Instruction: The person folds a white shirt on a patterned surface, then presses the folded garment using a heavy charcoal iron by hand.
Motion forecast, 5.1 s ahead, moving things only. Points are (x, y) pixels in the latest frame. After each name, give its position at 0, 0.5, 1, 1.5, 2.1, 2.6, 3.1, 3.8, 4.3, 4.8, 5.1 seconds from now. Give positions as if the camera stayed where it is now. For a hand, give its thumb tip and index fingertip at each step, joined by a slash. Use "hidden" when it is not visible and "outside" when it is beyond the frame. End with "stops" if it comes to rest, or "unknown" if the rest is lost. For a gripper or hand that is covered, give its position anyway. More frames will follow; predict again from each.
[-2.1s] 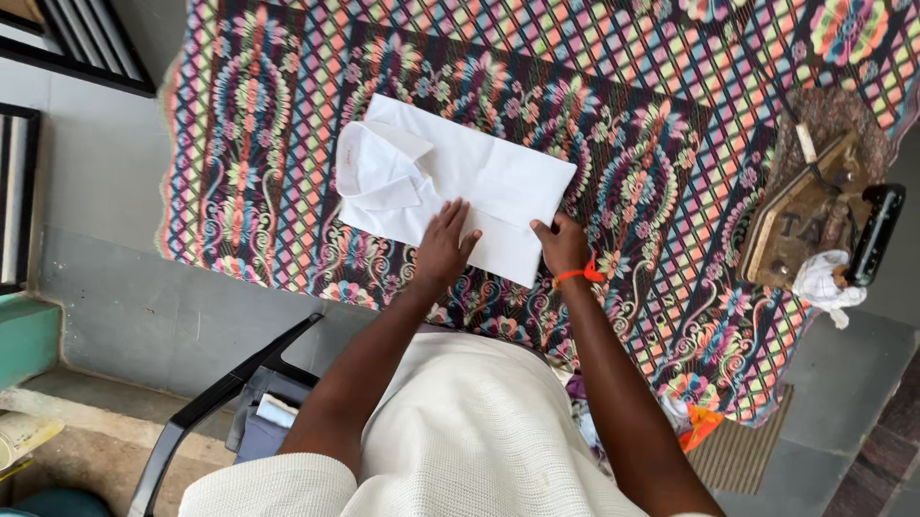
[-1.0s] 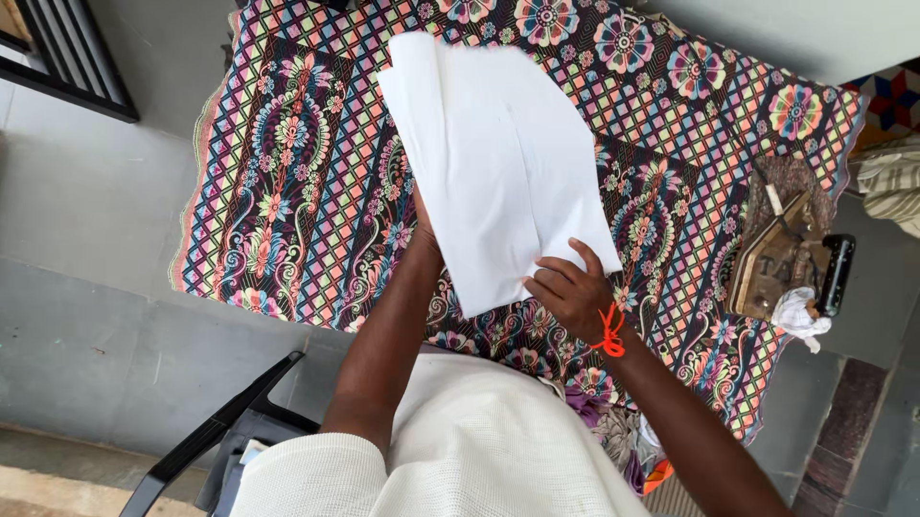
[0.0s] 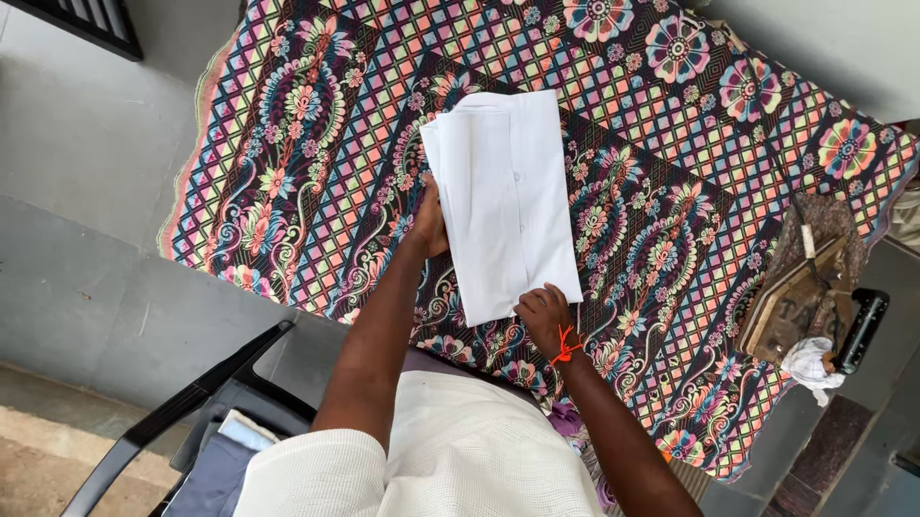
left hand: (424, 175)/(464, 183) (441, 131)/(425, 119) (449, 144)/(432, 135) (479, 127)/(466, 103) (494, 117)/(490, 105) (497, 115)/(494, 108) (497, 100)/(486, 97) (518, 326)/(515, 308) (512, 326)/(521, 318) (511, 324)/(520, 317) (523, 320)/(538, 309)
right hand: (528, 312)/(518, 307) (525, 314)/(516, 308) (524, 322)/(517, 314) (518, 224)/(526, 224) (508, 112)/(512, 102) (540, 166)/(549, 159) (515, 285)/(527, 280) (532, 278)/(530, 275) (531, 282)/(525, 284) (554, 309)/(552, 306) (562, 303)/(576, 296)

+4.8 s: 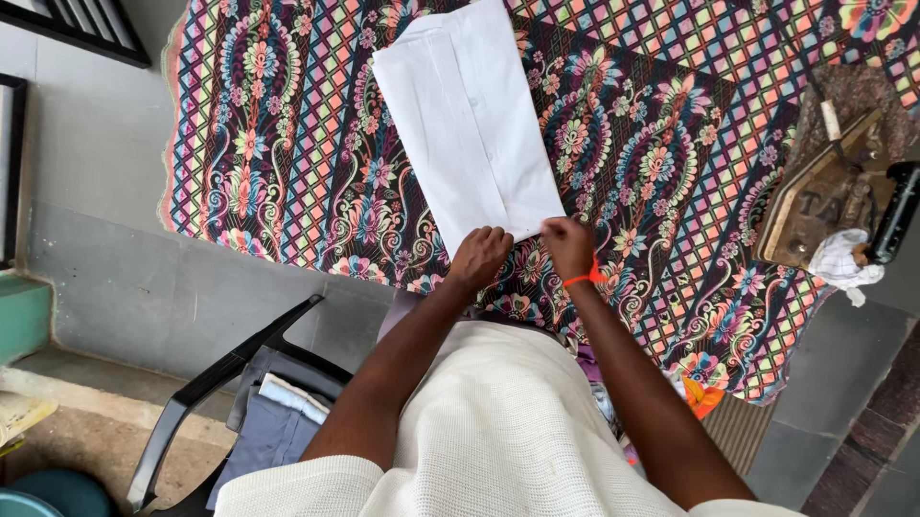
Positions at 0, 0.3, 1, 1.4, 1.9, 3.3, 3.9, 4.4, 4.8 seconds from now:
folded white shirt: (467, 126) (466, 128) (470, 128) (470, 127) (469, 127) (457, 105) (466, 114) stops
left hand: (494, 252)/(501, 242) (503, 244)/(518, 230) (510, 240)/(513, 238) (507, 240)/(516, 233) (495, 218)/(516, 201) (434, 43)/(426, 37) (443, 42)/(439, 39) (444, 31)/(436, 38) (411, 66)/(396, 59)
right hand: (539, 231)/(539, 228) (547, 223)/(563, 214) (525, 240)/(518, 243) (523, 235)/(523, 249) (518, 242)/(518, 241) (456, 42)/(455, 30) (485, 159)/(496, 155) stops

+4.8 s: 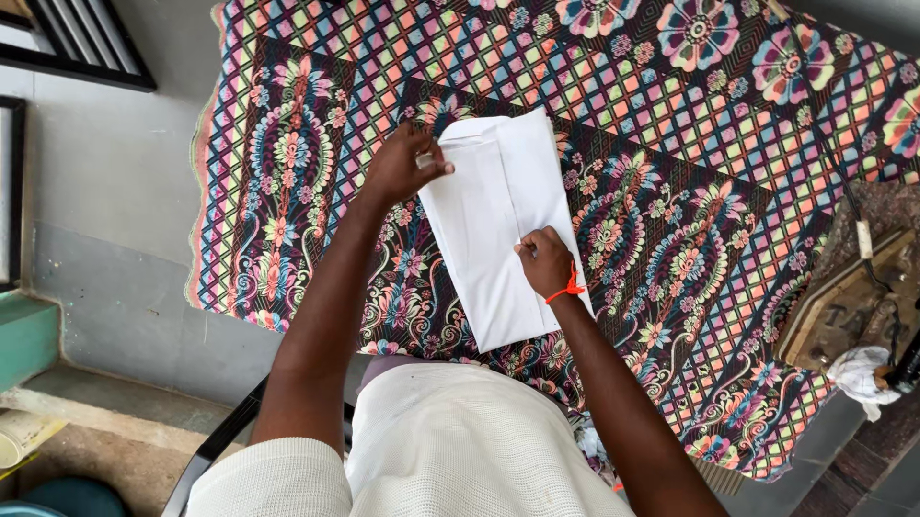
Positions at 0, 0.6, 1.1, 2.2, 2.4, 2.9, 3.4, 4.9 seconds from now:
folded white shirt: (505, 227) (505, 227) (507, 228) (488, 213) stops
heavy brass iron with black handle: (848, 313) (848, 313) (848, 313) (838, 306) (742, 310) (516, 288) (492, 261) (462, 254)
left hand: (451, 173)/(434, 160) (432, 175)/(419, 160) (512, 231)/(508, 185) (504, 225)/(507, 187) (498, 222)/(503, 185) (442, 187)/(474, 166) (421, 176)/(405, 152) (336, 209)/(340, 209)
right hand: (516, 247)/(526, 248) (516, 245)/(528, 245) (523, 246)/(533, 234) (823, 314)/(842, 315) (769, 349)/(783, 348) (512, 321)/(522, 322) (480, 292)/(497, 293) (445, 277)/(462, 275)

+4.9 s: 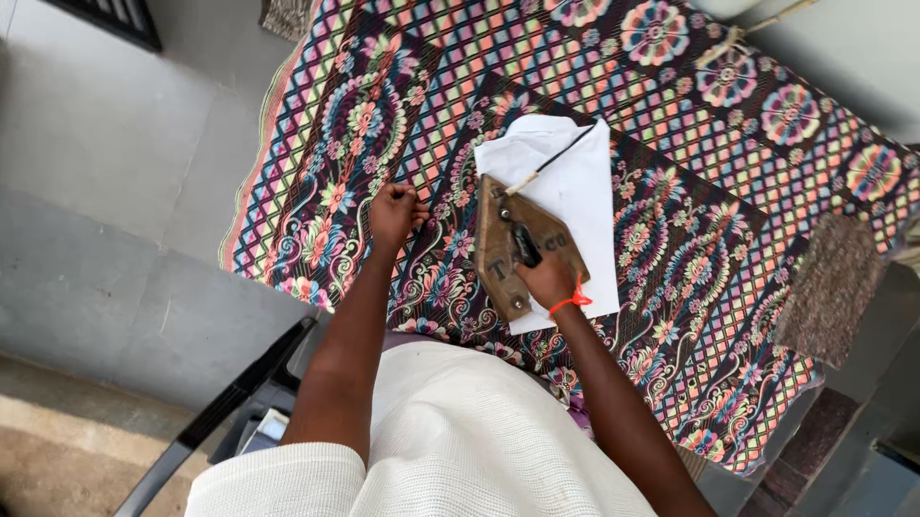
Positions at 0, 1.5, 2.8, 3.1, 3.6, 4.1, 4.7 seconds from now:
heavy brass iron with black handle: (525, 247) (611, 240) (636, 183) (646, 142) (636, 196) (649, 255) (675, 202)
left hand: (410, 189)/(412, 190) (560, 138)/(566, 117) (523, 151)/(507, 116) (521, 149)/(506, 121) (516, 149)/(500, 126) (521, 145)/(501, 124) (515, 145)/(499, 140)
right hand: (517, 265)/(529, 265) (556, 273)/(563, 276) (599, 227)/(602, 238) (623, 174)/(628, 185) (614, 220)/(623, 218) (619, 297)/(622, 309) (638, 252)/(642, 257)

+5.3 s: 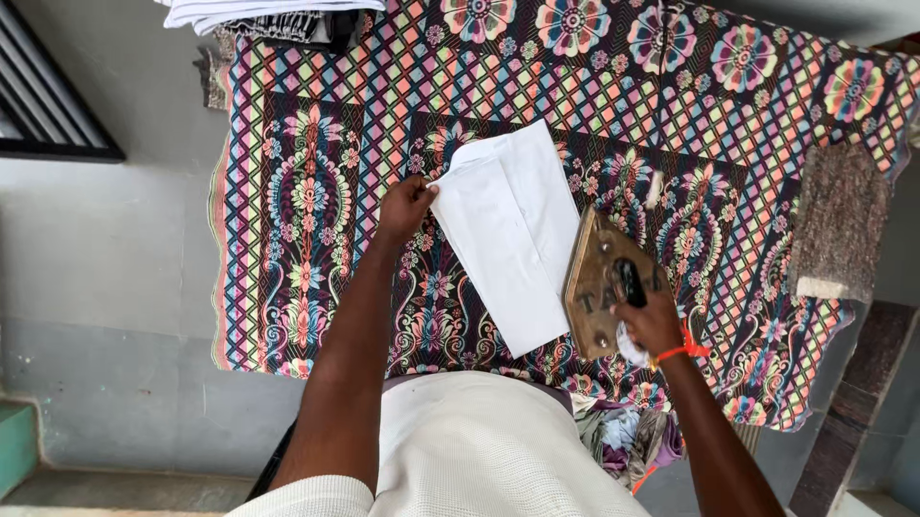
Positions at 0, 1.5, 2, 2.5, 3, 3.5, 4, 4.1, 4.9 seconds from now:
heavy brass iron with black handle: (611, 284) (521, 197) (548, 253) (562, 272) (496, 274) (493, 291) (557, 343) (581, 348) (654, 340)
left hand: (435, 188)/(428, 195) (425, 187)/(422, 194) (421, 188)/(417, 190) (419, 185)/(416, 192) (414, 182)/(424, 184) (429, 191)/(421, 182) (418, 181)/(413, 181) (416, 183)/(409, 182) (483, 177)/(471, 154)
right hand: (617, 311)/(623, 314) (529, 202)/(537, 212) (561, 267)/(568, 275) (572, 292)/(579, 302) (492, 299)/(500, 290) (490, 315)/(497, 305) (566, 373)/(578, 368) (590, 377)/(600, 371) (658, 358)/(668, 375)

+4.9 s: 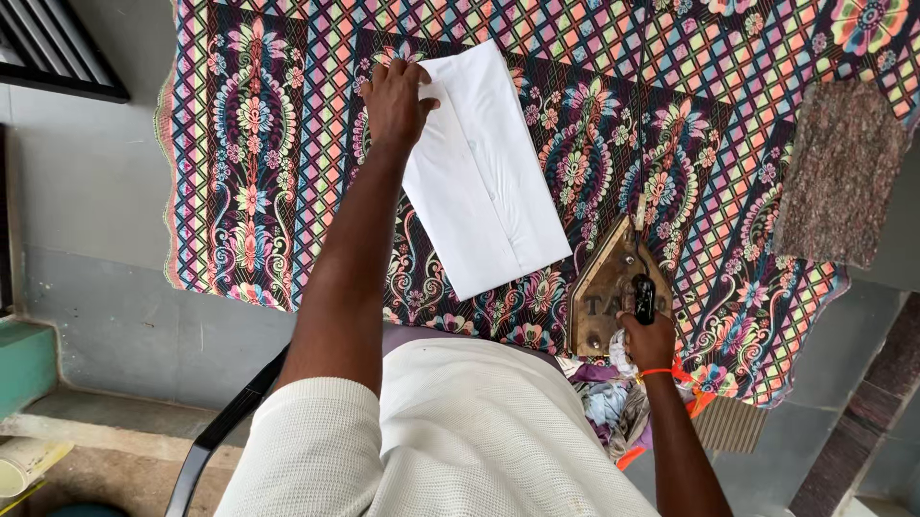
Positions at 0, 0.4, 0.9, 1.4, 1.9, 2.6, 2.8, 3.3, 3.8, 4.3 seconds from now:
heavy brass iron with black handle: (618, 294) (617, 291) (622, 294) (581, 272) (474, 206) (506, 247) (529, 260) (522, 198) (512, 139) (492, 124)
left hand: (437, 108)/(423, 82) (444, 93)/(433, 87) (441, 91)/(434, 86) (441, 87)/(430, 82) (407, 91)/(396, 72) (387, 136)/(369, 135) (411, 156)/(381, 119) (449, 180)/(447, 140) (444, 176)/(440, 137) (404, 189)/(378, 154)
right hand: (621, 314)/(629, 332) (621, 313)/(627, 322) (627, 318)/(631, 326) (584, 306)/(597, 310) (471, 228)/(482, 222) (508, 273)/(520, 268) (534, 288)/(547, 291) (534, 225)/(551, 230) (527, 164)/(534, 164) (505, 139)/(517, 147)

